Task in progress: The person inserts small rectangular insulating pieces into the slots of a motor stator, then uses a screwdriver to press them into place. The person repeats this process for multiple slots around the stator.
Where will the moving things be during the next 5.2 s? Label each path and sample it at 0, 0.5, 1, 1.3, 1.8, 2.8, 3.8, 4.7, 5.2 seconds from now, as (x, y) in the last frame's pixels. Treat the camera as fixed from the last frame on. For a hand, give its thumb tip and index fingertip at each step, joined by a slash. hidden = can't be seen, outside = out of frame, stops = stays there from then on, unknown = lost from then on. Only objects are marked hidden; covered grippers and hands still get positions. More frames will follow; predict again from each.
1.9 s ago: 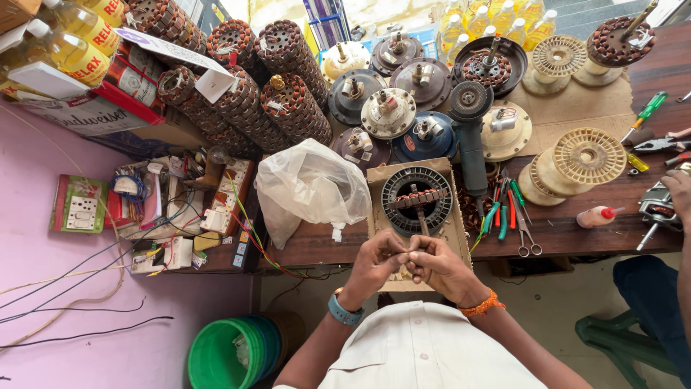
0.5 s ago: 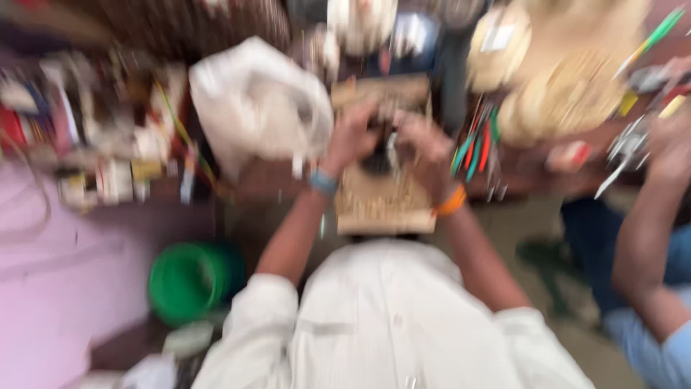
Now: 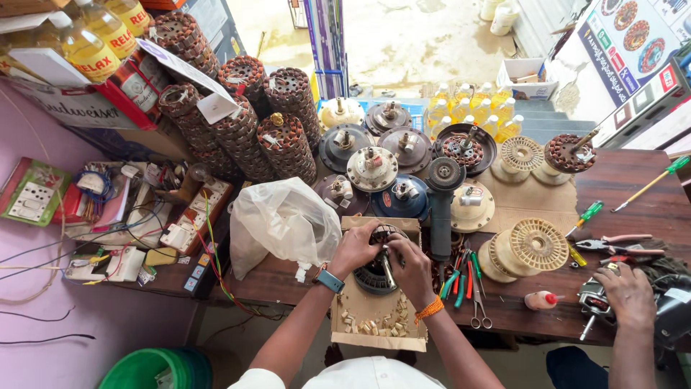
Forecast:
copper-wound motor stator with shaft: (382, 237) (380, 246) (388, 249) (390, 249) (388, 251) (394, 253) (387, 250) stops
left hand: (380, 243)/(381, 224) (387, 254)/(385, 234) (395, 255)/(393, 242) (395, 257)/(394, 243) (395, 261)/(394, 245) (399, 268)/(397, 252) (393, 274)/(386, 244) (376, 286)/(392, 265) (383, 258)/(377, 234)
right hand: (390, 250)/(391, 243) (394, 266)/(394, 256) (404, 251)/(407, 249) (406, 257)/(403, 252) (402, 258)/(401, 252) (410, 262)/(405, 261) (406, 256)/(405, 252) stops

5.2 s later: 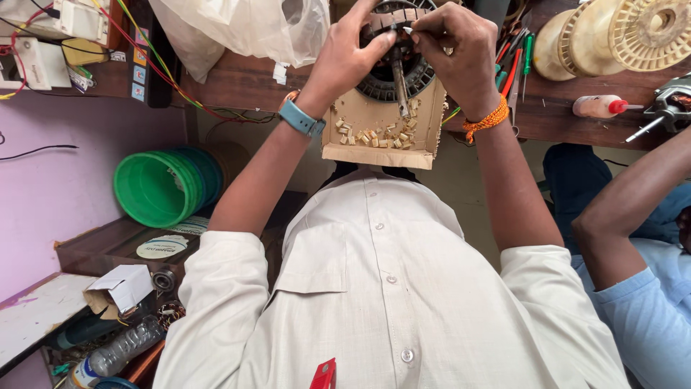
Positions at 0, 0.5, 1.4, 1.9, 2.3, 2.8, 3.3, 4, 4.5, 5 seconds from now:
copper-wound motor stator with shaft: (393, 23) (398, 31) (422, 24) (419, 25) (414, 26) (418, 26) (423, 23) (430, 12) (421, 16) (414, 32)
small white insulating piece: (408, 30) (403, 38) (431, 34) (430, 32) (426, 37) (420, 35) (421, 33) hidden hidden hidden
left hand: (390, 37)/outside (398, 47)/(395, 21) (424, 41)/(413, 23) (418, 42)/(411, 20) (416, 43)/(411, 20) (418, 43)/(413, 17) (424, 43)/(416, 14) (435, 30)/(425, 6) (425, 37)/(415, 17) (411, 52)/(411, 21)
right hand: (419, 34)/(420, 28) (418, 44)/(416, 40) (445, 38)/(440, 35) (442, 33)/(441, 28) (438, 35)/(432, 31) (430, 39)/(427, 35) (438, 41)/(425, 34) (436, 31)/(425, 22) (436, 30)/(426, 24) (427, 43)/(428, 29)

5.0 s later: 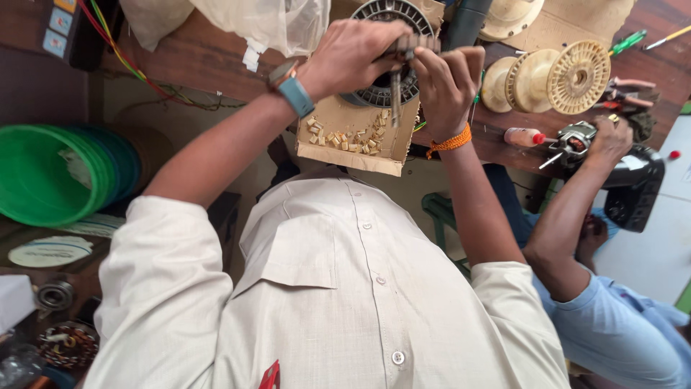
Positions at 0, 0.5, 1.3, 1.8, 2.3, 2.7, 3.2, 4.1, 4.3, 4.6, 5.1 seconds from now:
copper-wound motor stator with shaft: (406, 48) (387, 74) (390, 79) (392, 80) (389, 73) stops
green-handled screwdriver: hidden (477, 87) (477, 87) (477, 87) (477, 87) (477, 87) (477, 87) (484, 88) (486, 115) (468, 144) (432, 129)
left hand: (398, 66)/(404, 37) (386, 94)/(388, 53) (389, 93)/(387, 63) (393, 92)/(389, 66) (386, 96)/(383, 65) (383, 94)/(391, 66) (378, 90)/(384, 63) (379, 90)/(394, 55) (374, 86)/(392, 53) (365, 80)/(384, 59) (380, 89)/(389, 61)
right hand: (417, 60)/(422, 47) (387, 92)/(408, 50) (394, 91)/(405, 62) (392, 94)/(409, 66) (443, 91)/(450, 74) (475, 102)/(490, 94) (468, 98)/(484, 91) (473, 101)/(491, 67) (473, 112)/(493, 96) (473, 138)/(478, 130) (420, 141)/(426, 122)

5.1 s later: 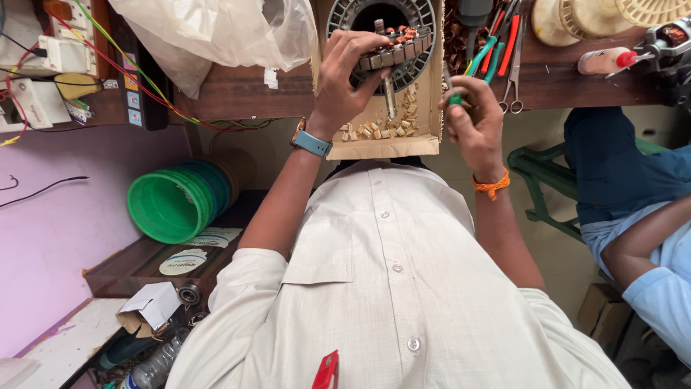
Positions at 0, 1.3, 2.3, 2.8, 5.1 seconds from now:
copper-wound motor stator with shaft: (389, 52) (390, 55) (373, 44) stops
green-handled screwdriver: (455, 97) (444, 61) (508, 0) (516, 43) (495, 62)
white plastic bag: (216, 35) (216, 35) (167, 7) (203, 25) (185, 15)
left hand: (388, 70)/(384, 40) (375, 64)/(395, 42) outside outside unknown
right hand: (449, 111)/(453, 87) (432, 73)/(436, 59) outside (516, 34)/(519, 29) (505, 45)/(504, 44)

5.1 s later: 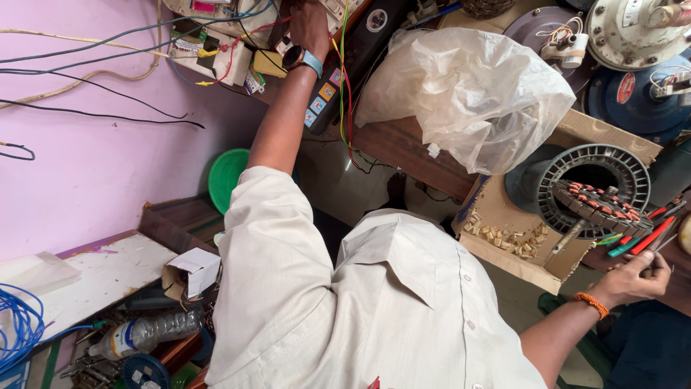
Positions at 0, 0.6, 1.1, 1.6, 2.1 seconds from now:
green-handled screwdriver: (654, 257) (636, 242) (622, 229) hidden hidden
orange two-pin plug with red wire: hidden hidden (378, 171) (409, 198) (395, 239)
right hand: (660, 244)/(656, 241) (621, 235)/(641, 231) (617, 231)/(644, 225) unknown

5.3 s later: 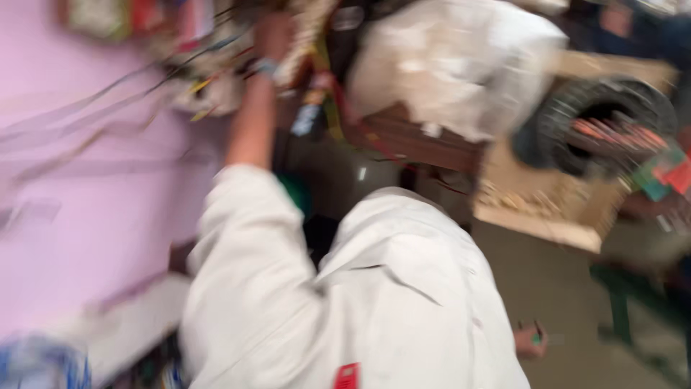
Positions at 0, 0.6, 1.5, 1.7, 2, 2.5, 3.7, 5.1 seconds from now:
green-handled screwdriver: (536, 338) (524, 328) (593, 322) (686, 275) outside outside outside (689, 193)
right hand: (549, 298)/(550, 293) (521, 314)/(520, 308) (596, 315)/(607, 308) (674, 278)/(690, 274) outside (683, 206)/(688, 204) outside (642, 171)/outside

